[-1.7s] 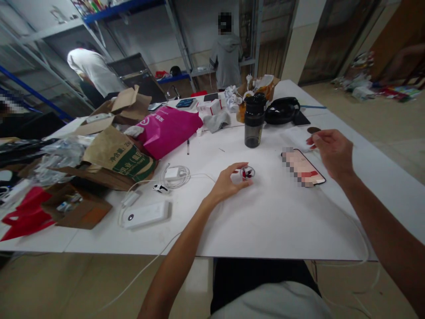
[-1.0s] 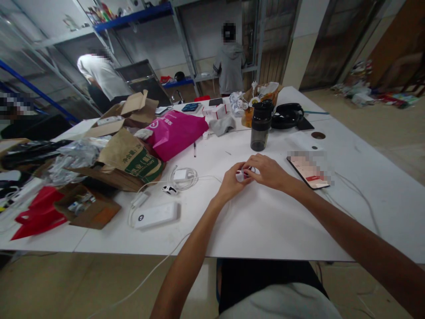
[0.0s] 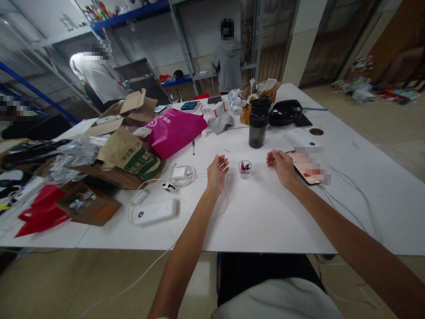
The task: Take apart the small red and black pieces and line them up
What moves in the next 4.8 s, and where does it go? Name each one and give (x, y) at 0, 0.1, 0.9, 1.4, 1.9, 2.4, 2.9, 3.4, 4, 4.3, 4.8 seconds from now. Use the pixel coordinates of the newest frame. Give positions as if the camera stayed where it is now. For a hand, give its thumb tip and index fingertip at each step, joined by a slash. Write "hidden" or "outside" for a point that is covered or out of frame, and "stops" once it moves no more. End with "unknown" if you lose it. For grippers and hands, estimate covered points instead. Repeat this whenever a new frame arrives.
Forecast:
small black plug: (248, 167) (248, 167) (248, 167) (246, 166) (246, 167) (261, 154) (250, 167) (250, 163) (246, 165) (245, 165) (272, 149)
left hand: (218, 154)/(223, 157) (219, 154)/(224, 158) (224, 154)/(227, 159) (228, 155)/(232, 160) (228, 155)/(233, 160) (231, 154)/(234, 159) (254, 171)/(250, 168) (251, 168)/(249, 165) (236, 157)/(236, 158) (239, 160)/(236, 156) (244, 170)/(236, 157)
right hand: (272, 149)/(269, 156) (272, 149)/(269, 156) (269, 150)/(266, 158) (241, 172)/(239, 167) (245, 161)/(244, 163) (268, 146)/(265, 149) (254, 165)/(248, 164) (255, 161)/(252, 158) (249, 160)/(247, 158) (246, 162)/(247, 161) (278, 144)/(277, 146)

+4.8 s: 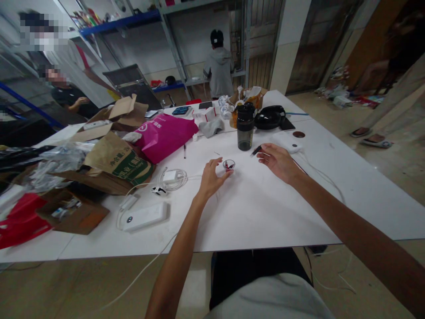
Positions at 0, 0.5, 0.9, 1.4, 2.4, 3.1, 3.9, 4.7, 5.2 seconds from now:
small black plug: (257, 151) (247, 173) (249, 177) (252, 176) (249, 174) (231, 186) stops
small metal plug tip: hidden hidden hidden hidden (260, 169) (268, 181) stops
left hand: (233, 171)/(225, 160) (252, 175)/(251, 172) (248, 180)/(250, 178) (249, 177)/(251, 184) (248, 176)/(247, 181) (232, 188)/(227, 191) (225, 167)/(221, 183) (207, 158)/(215, 161) (206, 157)/(215, 161)
right hand: (261, 147)/(261, 148) (254, 174)/(253, 169) (253, 174)/(254, 182) (255, 177)/(253, 175) (261, 171)/(260, 168) (267, 182)/(269, 181) (281, 149)/(282, 160) (232, 170)/(232, 167) (225, 162)/(227, 162)

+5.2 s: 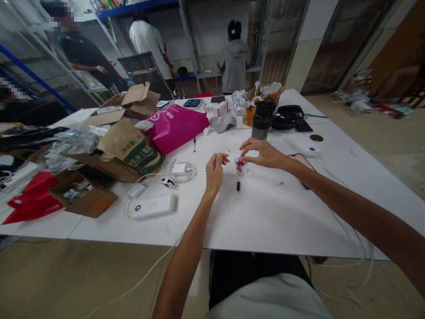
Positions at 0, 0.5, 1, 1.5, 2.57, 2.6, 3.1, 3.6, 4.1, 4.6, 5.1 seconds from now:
small red plug: (241, 163) (270, 164) (264, 176) (265, 174) (260, 170) (258, 168) (248, 185) (245, 188) (242, 186) stops
small metal plug tip: hidden hidden hidden hidden (285, 160) (287, 158) (287, 176) (286, 182) stops
left hand: (220, 151)/(228, 157) (249, 166)/(246, 160) (260, 180)/(263, 176) (263, 176)/(263, 178) (259, 169)/(259, 179) (258, 167)/(257, 177) (250, 186)/(245, 188) (245, 188)/(241, 190) (241, 162)/(232, 175) (225, 152)/(221, 167) (220, 159)/(217, 156)
right hand: (240, 159)/(241, 159) (277, 162)/(272, 162) (270, 174)/(269, 179) (271, 177)/(267, 174) (287, 163)/(287, 162) (289, 161)/(289, 160) (287, 178)/(288, 179) (291, 184)/(290, 184) (306, 149)/(307, 157) (294, 147)/(294, 155) (240, 164)/(241, 162)

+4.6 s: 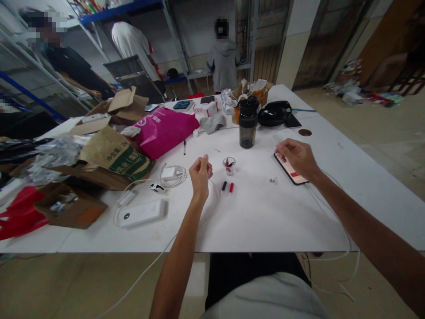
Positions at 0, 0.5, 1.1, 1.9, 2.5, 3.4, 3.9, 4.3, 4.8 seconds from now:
small red plug: hidden (228, 164) (226, 164) (230, 152) (246, 169) (252, 173) (252, 175) (245, 171) (236, 165)
left hand: (208, 154)/(207, 170) (206, 162)/(204, 158) (210, 162)/(209, 161) (221, 161)/(218, 156) (242, 173)/(244, 170) (247, 176)/(247, 176) (249, 178)/(249, 177) (246, 175)/(249, 170) (239, 171)/(237, 159)
right hand: (277, 145)/(278, 153) (228, 165)/(229, 163) (224, 166)/(226, 164) (235, 147)/(236, 148) (268, 152)/(259, 161) (259, 175)/(255, 169) (258, 174)/(256, 175) (270, 163)/(263, 159) (307, 195)/(306, 191)

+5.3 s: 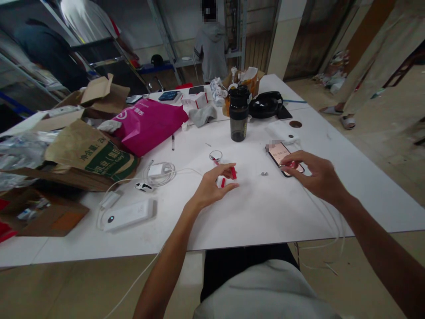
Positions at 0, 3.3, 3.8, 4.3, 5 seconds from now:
small red plug: (233, 173) (221, 182) stops
small red plug: hidden (215, 159) (222, 160) (221, 157) (230, 165)
smartphone: (284, 159) (320, 152) (322, 154) (321, 153) (319, 151)
left hand: (239, 186)/(236, 166) (210, 157)/(212, 155) (219, 157)/(218, 158) (214, 154)/(217, 160) (230, 166)/(227, 161)
right hand: (282, 170)/(282, 166) (308, 149)/(322, 140) (310, 150)/(323, 147) (307, 150)/(323, 146) (230, 165)/(229, 169)

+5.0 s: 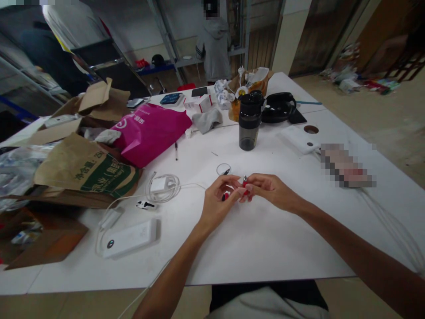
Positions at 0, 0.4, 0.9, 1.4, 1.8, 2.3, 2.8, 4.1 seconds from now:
small red plug: (244, 186) (246, 185) (246, 186) (246, 184) (241, 188) (229, 177) (244, 194) (236, 199)
small metal plug tip: hidden hidden hidden hidden (253, 185) (269, 162) (290, 188) (282, 189)
left hand: (244, 189)/(239, 180) (241, 194)/(249, 181) (239, 188)/(245, 193) (242, 187)/(244, 185) (236, 180)/(238, 206) (230, 183)/(228, 180) (243, 199)/(240, 202) (222, 189)/(219, 200)
right hand: (245, 189)/(243, 191) (248, 184)/(247, 187) (252, 188)/(250, 190) (253, 187)/(249, 184) (257, 189)/(255, 185) (274, 166)/(274, 161) (291, 188)/(292, 188) (284, 190)/(283, 189)

